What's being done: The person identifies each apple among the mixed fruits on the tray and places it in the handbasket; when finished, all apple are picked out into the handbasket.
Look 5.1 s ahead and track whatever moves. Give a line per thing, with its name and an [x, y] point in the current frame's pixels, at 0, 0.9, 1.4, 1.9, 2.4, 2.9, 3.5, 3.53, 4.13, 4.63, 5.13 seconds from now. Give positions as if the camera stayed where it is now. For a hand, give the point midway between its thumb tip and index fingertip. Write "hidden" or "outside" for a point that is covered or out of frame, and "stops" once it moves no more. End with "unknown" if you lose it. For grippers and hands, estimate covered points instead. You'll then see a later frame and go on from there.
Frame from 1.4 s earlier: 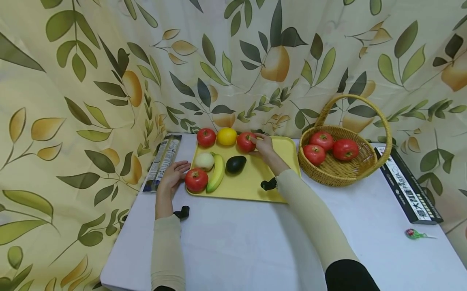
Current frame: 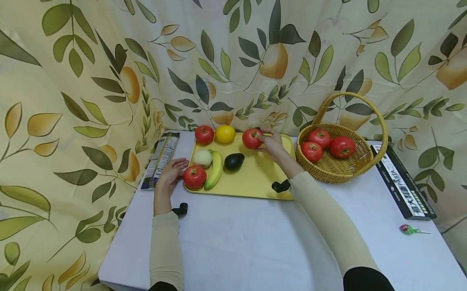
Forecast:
red apple: [252, 138] [263, 136] [271, 136] [279, 137] [293, 138] [307, 142] [322, 151] [322, 151] [328, 162] [320, 160] [318, 159]
right hand: [267, 133] [278, 130] [285, 129] [294, 130] [309, 130] [323, 134] [337, 140] [337, 140] [342, 154] [333, 154] [330, 153]

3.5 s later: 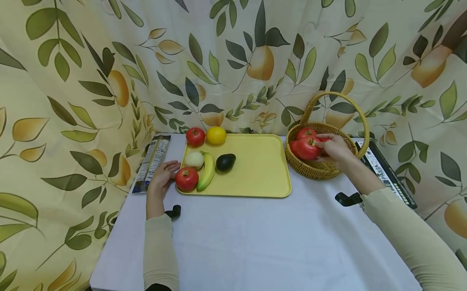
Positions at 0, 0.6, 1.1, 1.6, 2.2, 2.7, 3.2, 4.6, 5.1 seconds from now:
red apple: [309, 148] [315, 158] [307, 157] stops
right hand: [323, 138] [329, 151] [320, 151] [317, 151] [309, 139] [275, 141] [246, 152] [203, 171] [196, 170]

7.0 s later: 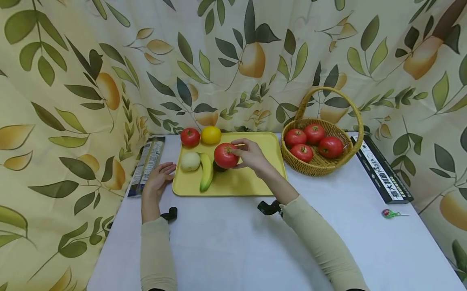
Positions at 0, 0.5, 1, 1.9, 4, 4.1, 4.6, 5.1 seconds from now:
red apple: [226, 155] [251, 149] [281, 141] [308, 141] [326, 157] [327, 157] [323, 157] [323, 157]
right hand: [239, 147] [264, 141] [295, 133] [321, 132] [333, 140] [333, 138] [319, 136] [307, 134]

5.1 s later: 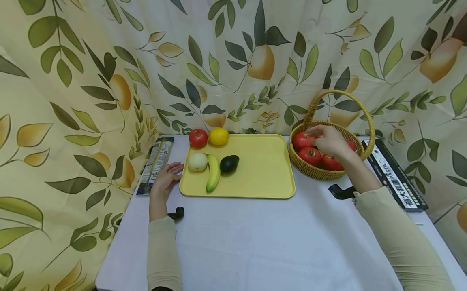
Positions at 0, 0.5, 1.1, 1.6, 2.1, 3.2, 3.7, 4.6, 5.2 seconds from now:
right hand: [316, 137] [299, 136] [275, 136] [262, 136] [255, 134] [238, 132] [228, 134] [213, 133] [209, 132]

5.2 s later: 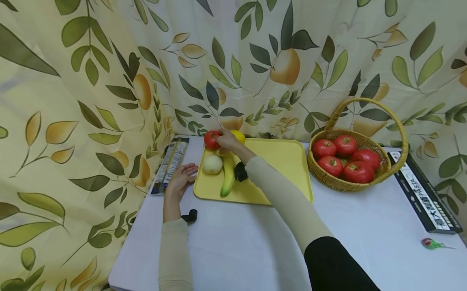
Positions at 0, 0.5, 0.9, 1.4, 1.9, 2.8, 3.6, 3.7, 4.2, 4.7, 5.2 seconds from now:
red apple: [212, 140] [211, 144] [210, 149] [212, 147] [218, 144] [230, 139] [243, 137] [246, 137] [256, 136] [269, 135] [282, 134]
right hand: [225, 134] [222, 139] [220, 143] [224, 141] [228, 138] [240, 132] [254, 130] [256, 130] [267, 129] [281, 129] [293, 127]

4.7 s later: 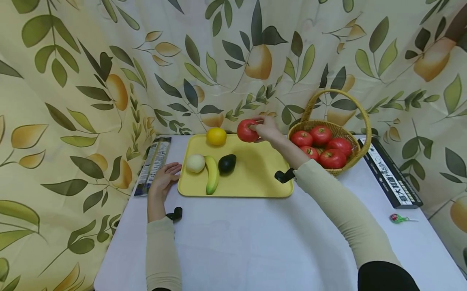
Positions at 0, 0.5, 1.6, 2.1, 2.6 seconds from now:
red apple: [248, 130] [260, 128] [287, 129] [306, 131] hidden
right hand: [259, 123] [270, 121] [299, 121] [318, 125] unknown

